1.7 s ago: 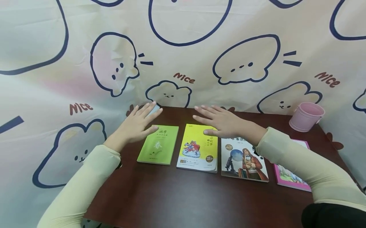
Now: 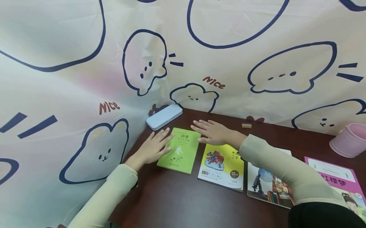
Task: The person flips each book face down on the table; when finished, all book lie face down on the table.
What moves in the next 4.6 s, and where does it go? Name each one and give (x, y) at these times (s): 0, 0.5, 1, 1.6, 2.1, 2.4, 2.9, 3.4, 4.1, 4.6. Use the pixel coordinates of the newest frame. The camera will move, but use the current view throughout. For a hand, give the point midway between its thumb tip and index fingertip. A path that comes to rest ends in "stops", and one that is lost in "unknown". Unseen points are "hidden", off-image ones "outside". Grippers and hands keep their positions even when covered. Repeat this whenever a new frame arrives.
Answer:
green book: (180, 150) (180, 150) (180, 150) (180, 150) (179, 150) (180, 150) (173, 148) (169, 146) (162, 141) (165, 137)
left hand: (169, 140) (167, 149) (165, 153) (160, 163) (162, 166) (165, 165) (155, 154) (150, 148) (150, 148) (157, 148)
right hand: (191, 134) (187, 133) (186, 134) (188, 137) (189, 137) (190, 136) (186, 137) (181, 136) (167, 127) (165, 118)

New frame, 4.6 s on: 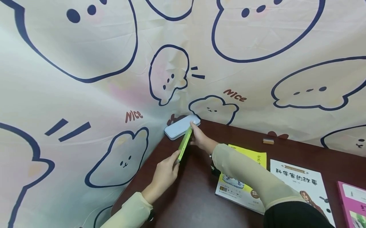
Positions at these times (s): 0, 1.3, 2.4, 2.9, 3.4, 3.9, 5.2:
green book: (184, 147) (195, 160) stops
left hand: (176, 157) (182, 174) (190, 171) (215, 172) (221, 180) (224, 189) (222, 184)
right hand: (184, 128) (205, 147) (212, 142) (240, 149) (251, 155) (254, 155) (257, 154)

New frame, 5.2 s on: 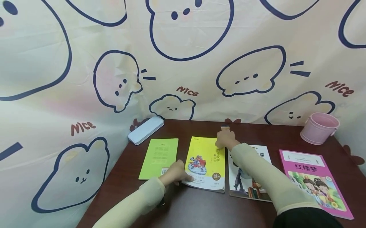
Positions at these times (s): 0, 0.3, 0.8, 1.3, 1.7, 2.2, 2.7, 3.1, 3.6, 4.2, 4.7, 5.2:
yellow book: (205, 163) (203, 161) (196, 157) (190, 155) (189, 155) (191, 155) (188, 153) (203, 154) (205, 162) stops
left hand: (185, 176) (183, 169) (176, 159) (176, 158) (179, 160) (182, 161) (190, 165) (208, 171) (207, 182) (197, 180) stops
right hand: (215, 143) (214, 142) (208, 139) (200, 141) (190, 135) (185, 126) (190, 126) (206, 132) (214, 144) (217, 146) (215, 146) (216, 143)

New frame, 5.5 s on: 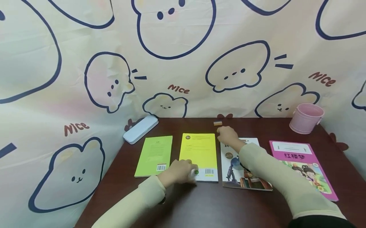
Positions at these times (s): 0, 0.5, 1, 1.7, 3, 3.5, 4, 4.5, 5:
white illustrated book: (244, 163) (244, 163) (244, 163) (244, 163) (234, 158) (228, 149) (230, 146) (237, 143) (240, 146)
left hand: (194, 174) (225, 164) (231, 169) (229, 169) (215, 157) (216, 145) (229, 148) (240, 155) (246, 159)
right hand: (215, 134) (245, 137) (246, 142) (245, 140) (245, 140) (237, 137) (229, 136) (239, 118) (241, 123)

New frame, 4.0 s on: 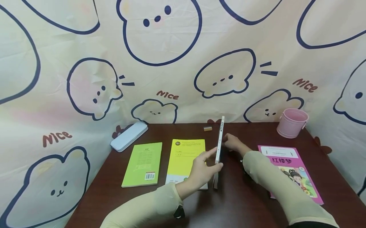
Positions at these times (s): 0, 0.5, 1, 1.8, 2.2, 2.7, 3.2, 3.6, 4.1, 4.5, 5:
white illustrated book: (219, 152) (225, 149) (228, 152) (232, 163) stops
left hand: (216, 155) (227, 162) (233, 166) (224, 194) (221, 194) (220, 192) (231, 188) (252, 184) (268, 185) (272, 187) (272, 183)
right hand: (219, 141) (228, 123) (229, 129) (239, 141) (244, 148) (240, 145) (251, 138) (274, 140) (281, 148) (283, 151) (284, 150)

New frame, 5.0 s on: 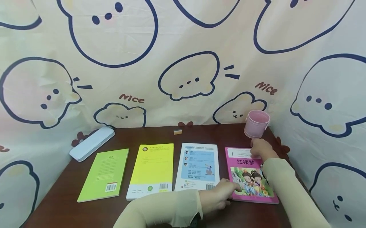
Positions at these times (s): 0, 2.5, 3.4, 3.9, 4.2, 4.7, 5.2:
pink book: (250, 175) (232, 162) (229, 155) (237, 161) (238, 160) (243, 162) (245, 166)
left hand: (233, 186) (215, 160) (225, 162) (236, 174) (240, 176) (247, 178) (240, 198)
right hand: (248, 151) (243, 151) (227, 146) (233, 145) (241, 134) (243, 136) (251, 142)

